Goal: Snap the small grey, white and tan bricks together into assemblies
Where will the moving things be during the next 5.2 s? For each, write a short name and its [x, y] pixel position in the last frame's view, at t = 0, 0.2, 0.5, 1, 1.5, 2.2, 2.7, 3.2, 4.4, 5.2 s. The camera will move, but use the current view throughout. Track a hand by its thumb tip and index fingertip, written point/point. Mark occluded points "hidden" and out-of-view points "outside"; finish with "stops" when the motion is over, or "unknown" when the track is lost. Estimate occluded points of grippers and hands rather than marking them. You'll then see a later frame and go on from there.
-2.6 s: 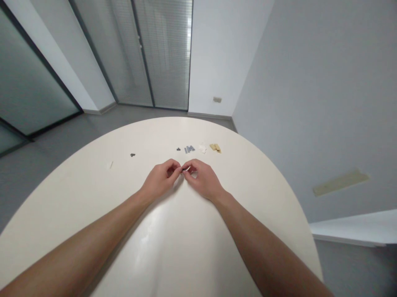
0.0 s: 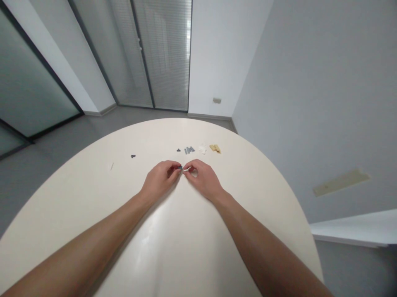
dark grey flat brick: [180, 167] [177, 168] [176, 168] hidden hidden [177, 153] stops
small dark grey brick: [133, 156] [133, 156] [133, 156] [133, 156] [133, 156] hidden hidden [182, 167] [185, 165] [185, 164]
left hand: [179, 170]/[180, 167] [177, 170]/[178, 168] [176, 170]/[176, 167] [182, 176]/[185, 168] [181, 169]/[179, 155] [157, 161]/[140, 151] [177, 170]/[181, 160] [180, 171]/[186, 160] [182, 169]/[185, 167] [182, 167]/[185, 166]

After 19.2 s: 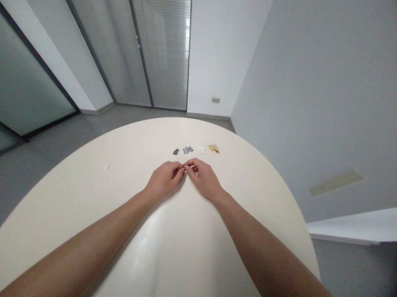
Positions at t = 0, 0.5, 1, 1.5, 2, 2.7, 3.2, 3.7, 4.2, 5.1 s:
left hand: [183, 170]/[183, 174] [183, 169]/[184, 173] [181, 167]/[183, 170] [182, 168]/[182, 166] [181, 167]/[183, 165] [181, 167]/[182, 170] [181, 166]/[181, 172] stops

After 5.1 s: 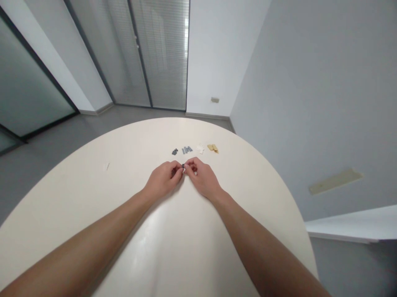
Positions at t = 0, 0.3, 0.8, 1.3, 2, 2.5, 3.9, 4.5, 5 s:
left hand: [181, 170]/[181, 174] [182, 170]/[181, 174] [182, 170]/[181, 174] [181, 169]/[182, 168] [182, 169]/[183, 163] [182, 167]/[182, 164] [182, 166]/[182, 168] [181, 165]/[180, 169] [181, 165]/[181, 166]

